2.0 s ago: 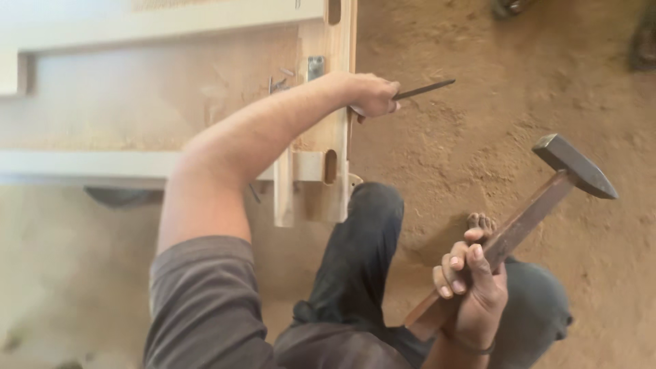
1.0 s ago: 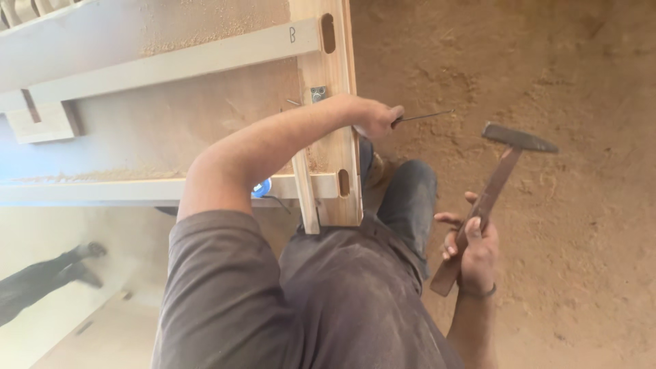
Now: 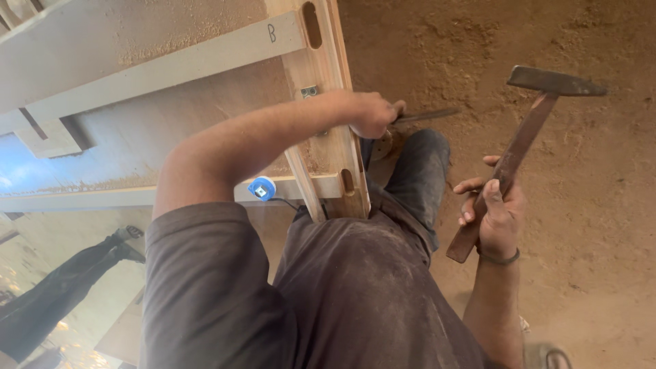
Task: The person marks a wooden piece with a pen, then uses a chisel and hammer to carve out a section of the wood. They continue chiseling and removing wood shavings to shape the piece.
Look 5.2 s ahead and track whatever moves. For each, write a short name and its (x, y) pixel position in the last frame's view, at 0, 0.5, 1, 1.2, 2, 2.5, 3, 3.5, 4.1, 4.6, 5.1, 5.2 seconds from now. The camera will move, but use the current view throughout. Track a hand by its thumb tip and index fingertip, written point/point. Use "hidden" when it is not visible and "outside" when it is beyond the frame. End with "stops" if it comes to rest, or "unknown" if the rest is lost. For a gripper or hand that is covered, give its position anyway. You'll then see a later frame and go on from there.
wooden-handled hammer: (519, 149) (503, 175) (529, 178) (521, 174) (495, 181) (611, 177) (510, 178) (556, 182) (473, 185) (589, 186) (590, 184) (478, 186)
flat slotted metal chisel blade: (412, 119) (400, 132) (396, 132) (395, 134) (393, 132) stops
left hand: (379, 126)/(396, 112) (369, 135)/(383, 122) (371, 135)/(383, 119) (368, 138)/(377, 125) (368, 137)/(374, 127) (368, 134)/(371, 127) (368, 137)/(379, 122) (364, 137)/(371, 124) (366, 136)/(369, 128) (365, 136)/(371, 123) (366, 138)/(371, 126) (364, 138)/(368, 129)
right hand: (506, 181)/(499, 164) (490, 206)/(484, 202) (517, 190)/(510, 204) (501, 197)/(501, 208) (503, 194)/(502, 215) (569, 181)/(548, 197) (523, 186)/(515, 201) (553, 189)/(527, 213) (527, 187)/(518, 202) (563, 194)/(542, 206) (558, 196)/(525, 203) (491, 200)/(470, 217)

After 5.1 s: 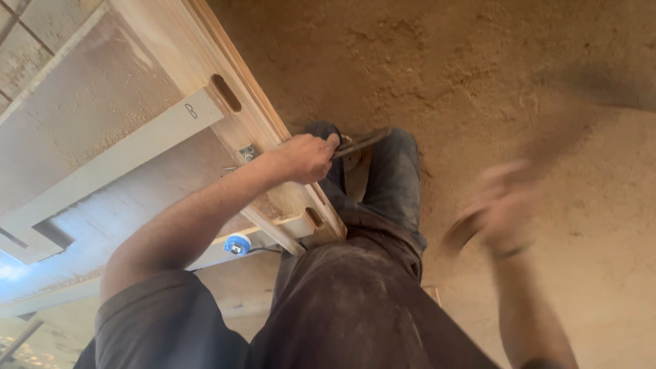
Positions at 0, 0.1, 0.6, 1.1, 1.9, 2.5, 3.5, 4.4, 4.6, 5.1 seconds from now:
wooden-handled hammer: (543, 154) (443, 179) (589, 154) (566, 145) (442, 178) (522, 152) (448, 170) (453, 146) (461, 139) (463, 129)
flat slotted metal chisel blade: (348, 149) (348, 147) (348, 150) (349, 149) (348, 148) (349, 148) (351, 104) (346, 118) (338, 104) (350, 97)
left hand: (326, 160)/(328, 146) (324, 161)/(326, 149) (325, 161)/(330, 140) (327, 161)/(329, 146) (326, 158)/(326, 149) (326, 158)/(325, 146) (345, 129)/(351, 107) (336, 132)/(337, 110) (345, 119)/(333, 128) (347, 117)/(343, 110)
right hand: (518, 173)/(490, 186) (458, 190)/(444, 210) (557, 169)/(539, 187) (523, 179)/(498, 185) (449, 189)/(450, 209) (486, 169)/(485, 185) (435, 176)/(436, 188) (437, 158)/(440, 175) (442, 155)/(442, 170) (441, 148)/(445, 162)

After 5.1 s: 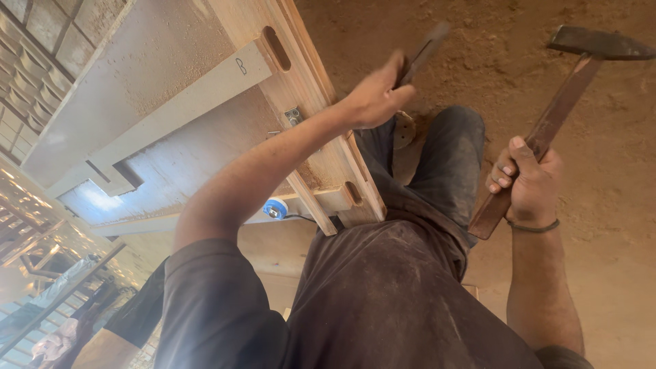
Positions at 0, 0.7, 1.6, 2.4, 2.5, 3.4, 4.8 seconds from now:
wooden-handled hammer: (554, 118) (548, 122) (573, 152) (612, 141) (517, 170) outside outside
flat slotted metal chisel blade: (413, 67) (412, 103) (407, 121) stops
left hand: (406, 90)/(403, 81) (402, 118)/(404, 108) (396, 132)/(402, 115) (393, 135)/(398, 115) stops
right hand: (518, 138)/(520, 157) (511, 140)/(516, 158) (539, 171)/(531, 192) (515, 188)/(518, 202) (516, 190)/(513, 203) (649, 155)/(614, 175) outside

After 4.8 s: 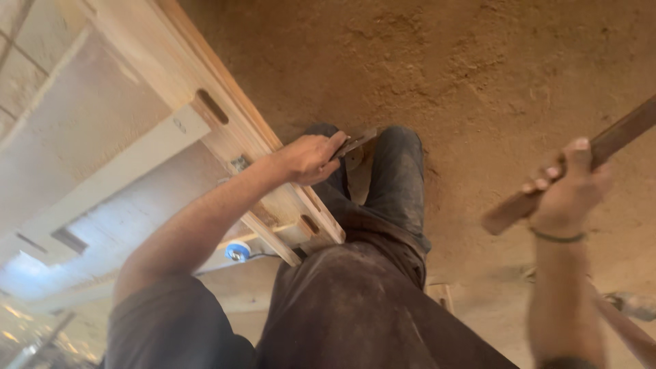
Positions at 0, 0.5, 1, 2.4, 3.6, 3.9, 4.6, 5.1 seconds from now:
wooden-handled hammer: (605, 146) (430, 178) (445, 151) (455, 130) (454, 132) (455, 134) (455, 162) (481, 192)
flat slotted metal chisel blade: (346, 149) (342, 145) (355, 154) (347, 117) (353, 138) (353, 140) (351, 145) (351, 156)
left hand: (335, 163)/(340, 143) (335, 159)/(336, 142) (347, 163)/(350, 148) (353, 133)/(356, 109) (349, 155)/(345, 153) (347, 159)/(343, 156) (342, 160)/(351, 146) (341, 172)/(349, 149)
right hand: (580, 141)/(563, 159) (435, 198)/(445, 207) (442, 171)/(443, 181) (438, 128)/(439, 135) (437, 129)/(439, 137) (440, 134)/(441, 141) (451, 190)/(451, 193) (461, 211)/(460, 215)

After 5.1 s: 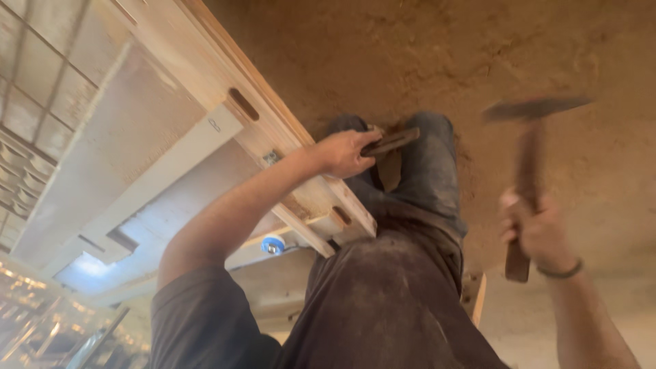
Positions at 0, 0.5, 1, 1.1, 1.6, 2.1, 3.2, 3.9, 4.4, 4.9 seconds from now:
wooden-handled hammer: (528, 172) (570, 158) (519, 162) (481, 175) (545, 156) (530, 150) (587, 157) (470, 140) (488, 142) (487, 156)
flat slotted metal chisel blade: (381, 145) (380, 147) (377, 146) (378, 151) (374, 146) (370, 143) (373, 145) (368, 126) (378, 147) (378, 143)
left hand: (372, 161)/(378, 137) (370, 165)/(380, 138) (367, 162)/(377, 135) (365, 164)/(375, 141) (364, 162)/(373, 142) (365, 160)/(374, 138) (376, 160)/(378, 156) (367, 138)/(365, 128) (367, 163)/(373, 146) (367, 162)/(378, 141)
right hand: (505, 194)/(504, 199) (519, 181)/(519, 192) (499, 181)/(494, 196) (476, 199)/(481, 203) (498, 181)/(500, 181) (507, 169)/(505, 172) (567, 146)/(566, 171) (456, 156)/(460, 163) (467, 160)/(473, 171) (468, 180)/(471, 185)

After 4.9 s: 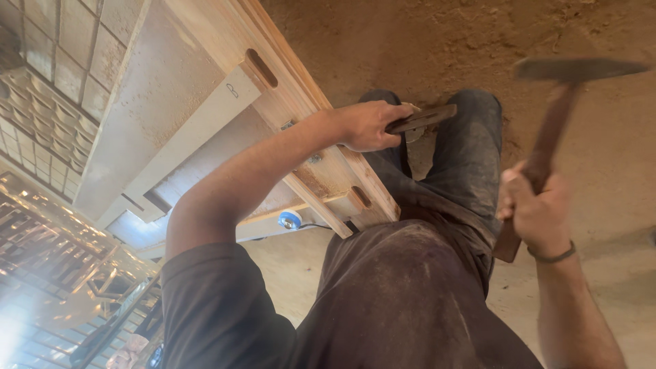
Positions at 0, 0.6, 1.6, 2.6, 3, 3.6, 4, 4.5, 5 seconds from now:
wooden-handled hammer: (545, 144) (618, 132) (588, 104) (546, 132) (599, 130) (509, 150) (539, 151) (544, 140) (575, 66)
flat slotted metal chisel blade: (412, 121) (410, 118) (416, 83) (409, 106) (410, 109) (407, 114) (403, 112) (404, 111) (448, 183)
left hand: (397, 142)/(412, 120) (395, 137)/(409, 103) (415, 102)/(428, 94) (396, 123)/(394, 116) (395, 127)/(406, 98) (392, 132)/(405, 105) (392, 128)/(401, 105) (390, 132)/(396, 113) (433, 198)/(448, 172)
right hand: (515, 172)/(520, 178) (540, 165)/(549, 178) (551, 126)/(553, 131) (515, 157)/(516, 163) (535, 150)/(538, 155) (511, 176)/(517, 181) (527, 179)/(528, 180) (538, 162)/(539, 164) (553, 84)/(552, 87)

